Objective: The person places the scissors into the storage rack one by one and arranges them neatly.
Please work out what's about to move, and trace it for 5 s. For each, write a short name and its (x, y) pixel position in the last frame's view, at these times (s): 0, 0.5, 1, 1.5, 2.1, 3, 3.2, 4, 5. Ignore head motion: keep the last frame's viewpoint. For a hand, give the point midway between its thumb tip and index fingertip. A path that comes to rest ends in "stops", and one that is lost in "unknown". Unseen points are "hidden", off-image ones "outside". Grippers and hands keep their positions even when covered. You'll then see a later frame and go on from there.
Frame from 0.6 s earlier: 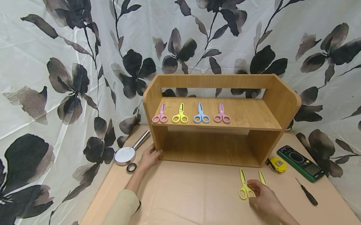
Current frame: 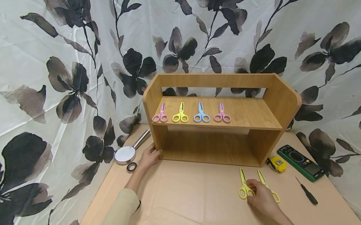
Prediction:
yellow scissors: (245, 187) (244, 186) (243, 187) (243, 178) (249, 149) (245, 114) (243, 114) (240, 115) (239, 116)
right hand: (248, 192) (248, 190) (247, 191) (246, 184) (254, 155) (248, 117) (245, 116) (242, 117) (243, 122)

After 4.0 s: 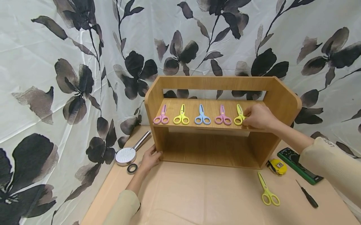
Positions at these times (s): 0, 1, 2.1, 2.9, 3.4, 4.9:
yellow scissors: (267, 192) (267, 192) (267, 192) (267, 192) (268, 198) (267, 200)
right hand: (243, 119) (243, 124) (255, 146) (273, 191) (270, 198) (271, 200)

